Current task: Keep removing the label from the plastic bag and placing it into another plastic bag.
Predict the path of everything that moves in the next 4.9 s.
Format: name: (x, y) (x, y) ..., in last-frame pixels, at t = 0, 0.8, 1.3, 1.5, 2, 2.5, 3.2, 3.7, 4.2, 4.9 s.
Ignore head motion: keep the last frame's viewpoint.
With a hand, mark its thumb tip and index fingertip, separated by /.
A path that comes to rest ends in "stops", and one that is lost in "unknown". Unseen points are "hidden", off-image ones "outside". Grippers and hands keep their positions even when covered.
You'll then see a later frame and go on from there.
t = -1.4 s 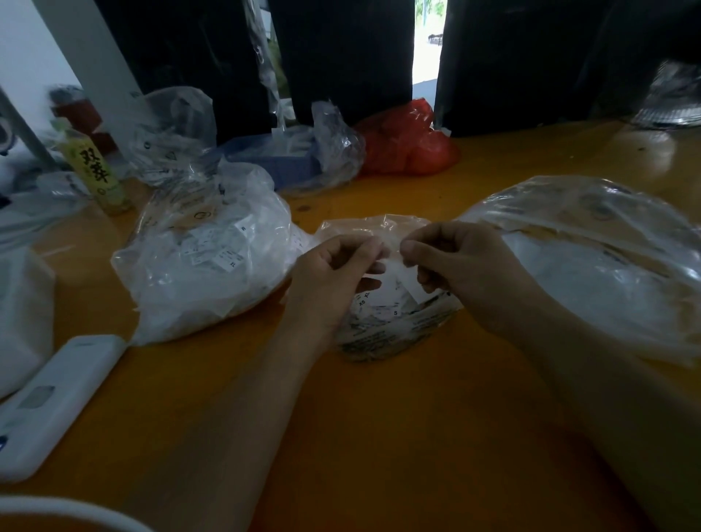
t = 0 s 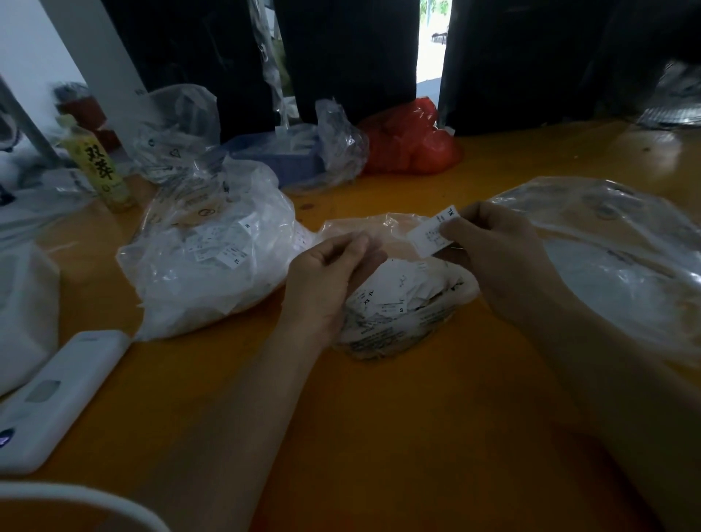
small clear plastic pouch: (375, 246) (394, 246) (395, 252) (396, 257) (400, 256) (397, 254) (392, 240) (218, 217) hidden hidden
white printed label: (434, 231) (418, 228) (413, 242) (407, 250) (405, 250) (397, 254) (392, 240) (218, 217) hidden hidden
left hand: (364, 240)/(369, 236) (382, 249)/(386, 238) (385, 253)/(388, 243) (386, 250)/(388, 246) (387, 256)/(385, 247) (381, 247)/(378, 238) (370, 246)/(369, 227) (198, 221)/(193, 200) (225, 222)/(234, 216) (406, 312)/(399, 268)
right hand: (441, 224)/(444, 230) (429, 226)/(420, 213) (428, 234)/(412, 226) (429, 236)/(406, 226) (424, 235)/(414, 225) (418, 232)/(424, 228) (422, 227)/(422, 225) (537, 251)/(540, 262) (538, 272)/(539, 272) (528, 265)/(528, 268)

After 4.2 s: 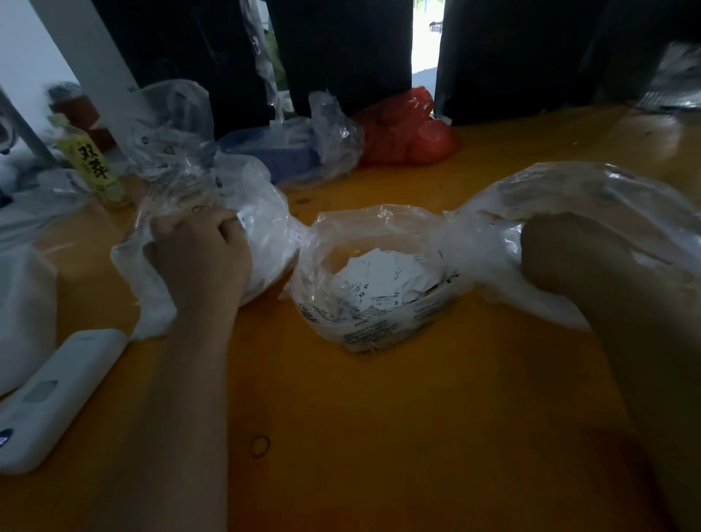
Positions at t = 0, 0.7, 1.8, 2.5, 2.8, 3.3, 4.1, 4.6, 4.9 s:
small clear plastic pouch: hidden hidden (401, 242) (387, 249) (388, 243) (384, 238) (358, 237) (373, 240) (369, 234)
white printed label: hidden hidden hidden hidden hidden hidden hidden (425, 236) (419, 220)
left hand: (217, 218)/(227, 212) (402, 304)/(395, 260) (391, 234)/(405, 236) (377, 251)/(376, 244) (379, 239)/(383, 235) (370, 230)/(371, 233) (355, 232)/(348, 223) (356, 237)/(362, 230) (360, 229)/(361, 224)
right hand: (534, 261)/(535, 262) (525, 254)/(525, 258) (415, 211)/(406, 238) (398, 227)/(400, 248) (401, 228)/(403, 247) (398, 225)/(404, 249) (372, 288)/(372, 273) (423, 216)/(412, 223) (427, 205)/(421, 211)

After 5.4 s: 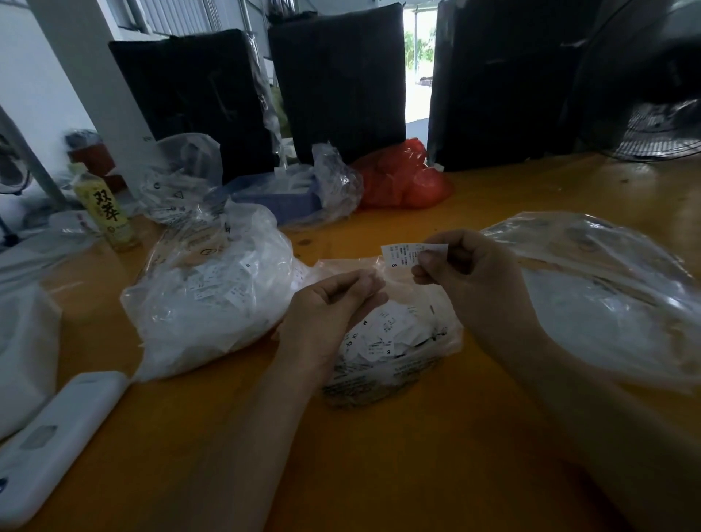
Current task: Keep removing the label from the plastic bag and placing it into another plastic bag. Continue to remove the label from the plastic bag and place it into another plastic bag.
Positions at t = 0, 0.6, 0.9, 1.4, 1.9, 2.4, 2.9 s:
small clear plastic pouch: (378, 276) (386, 282) (388, 286) (390, 283) (300, 253) hidden hidden
white printed label: (413, 256) (407, 265) (401, 274) (391, 281) (300, 253) hidden hidden
left hand: (372, 276)/(375, 269) (380, 280)/(383, 274) (370, 280)/(375, 275) (374, 280)/(377, 272) (309, 234)/(304, 232) (231, 261)/(232, 274) (217, 246)/(229, 238)
right hand: (425, 255)/(425, 248) (420, 263)/(417, 255) (418, 261)/(408, 258) (408, 267)/(414, 254) (438, 256)/(443, 273) (526, 293)/(522, 298) (514, 276)/(509, 280)

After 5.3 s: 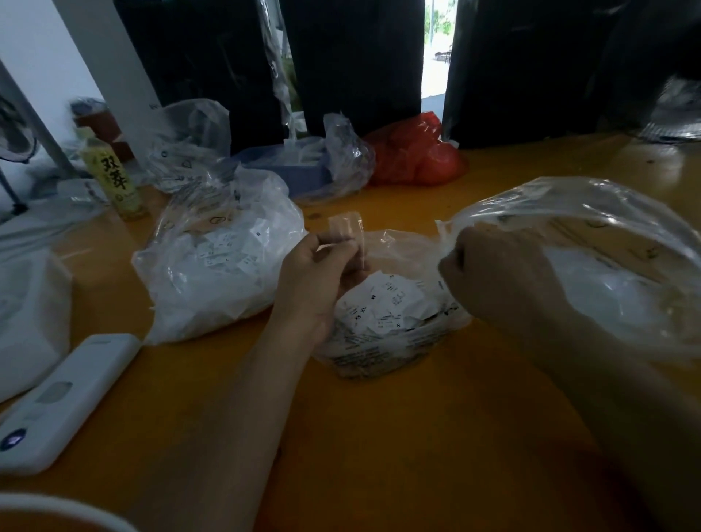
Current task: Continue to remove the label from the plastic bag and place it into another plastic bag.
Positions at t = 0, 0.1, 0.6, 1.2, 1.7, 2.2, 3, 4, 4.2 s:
small clear plastic pouch: (347, 236) (359, 237) (356, 230) (355, 235) (383, 258) (390, 254) (391, 253) (400, 269) (399, 263)
white printed label: hidden hidden hidden (435, 246) (455, 224) (430, 219) (412, 237) (404, 261) (400, 260)
left hand: (354, 244)/(352, 241) (356, 243)/(360, 239) (356, 242)/(352, 237) (370, 242)/(377, 238) (383, 265)/(378, 255) (393, 262)/(388, 253) (396, 266)/(387, 260) (398, 265)/(395, 254) (397, 259)/(391, 249)
right hand: (455, 244)/(469, 261) (418, 249)/(431, 259) (403, 276)/(410, 278) (445, 233)/(438, 231) (464, 214)/(465, 202) (444, 217)/(444, 209) (426, 230)/(426, 224) (415, 250)/(403, 236) (414, 249)/(410, 239)

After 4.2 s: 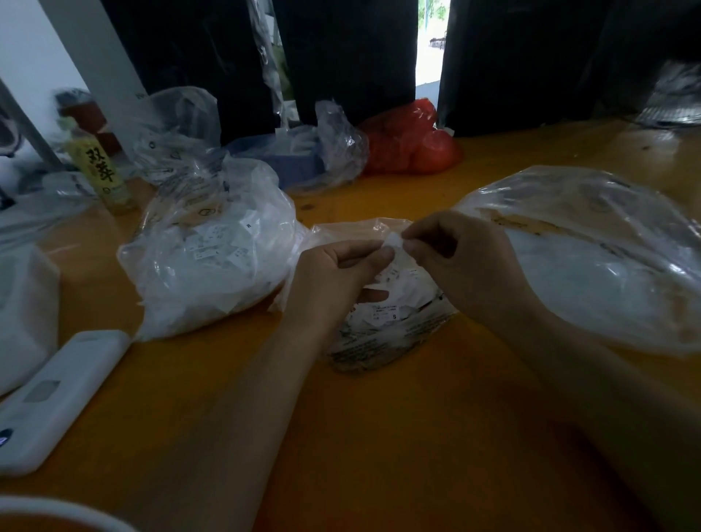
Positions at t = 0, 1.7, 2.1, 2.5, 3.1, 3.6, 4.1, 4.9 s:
small clear plastic pouch: hidden hidden (409, 229) (389, 241) (393, 249) (384, 243) (384, 242) (359, 246)
left hand: (391, 249)/(384, 239) (299, 202)/(315, 198) (381, 220)/(404, 242) (375, 247)/(383, 247) (371, 243)/(379, 246) (363, 238)/(369, 234) (370, 231)/(370, 232) (353, 221)/(360, 222)
right hand: (408, 239)/(404, 228) (489, 193)/(490, 231) (426, 216)/(421, 256) (403, 232)/(407, 247) (409, 234)/(412, 242) (403, 242)/(408, 253) (402, 239)/(406, 255) (388, 299)/(375, 282)

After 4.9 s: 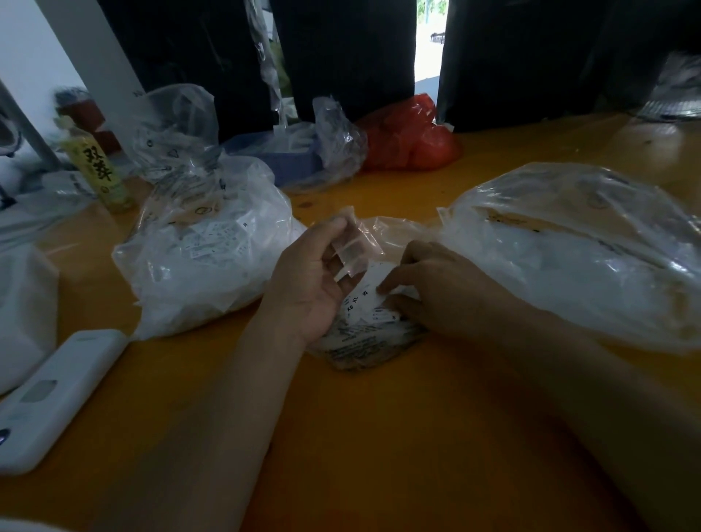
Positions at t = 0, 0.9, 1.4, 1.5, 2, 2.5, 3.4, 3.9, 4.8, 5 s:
small clear plastic pouch: (355, 243) (380, 237) (384, 239) (387, 242) (394, 250) (390, 262) (381, 266) (202, 227) hidden hidden
white printed label: hidden (427, 222) (431, 208) (425, 212) (434, 220) (413, 241) (380, 267) (202, 227) hidden hidden
left hand: (349, 218)/(356, 220) (372, 242)/(374, 232) (373, 242)/(379, 234) (379, 247)/(383, 234) (387, 254)/(389, 241) (384, 254)/(387, 242) (376, 238)/(377, 229) (192, 225)/(193, 208) (327, 224)/(347, 212) (395, 233)/(401, 221)
right hand: (385, 297)/(373, 280) (447, 199)/(437, 217) (444, 195)/(433, 202) (437, 200)/(429, 200) (421, 219)/(414, 207) (404, 249)/(404, 196) (398, 243)/(396, 238) (510, 253)/(506, 246) (483, 199)/(500, 235) (451, 190)/(454, 223)

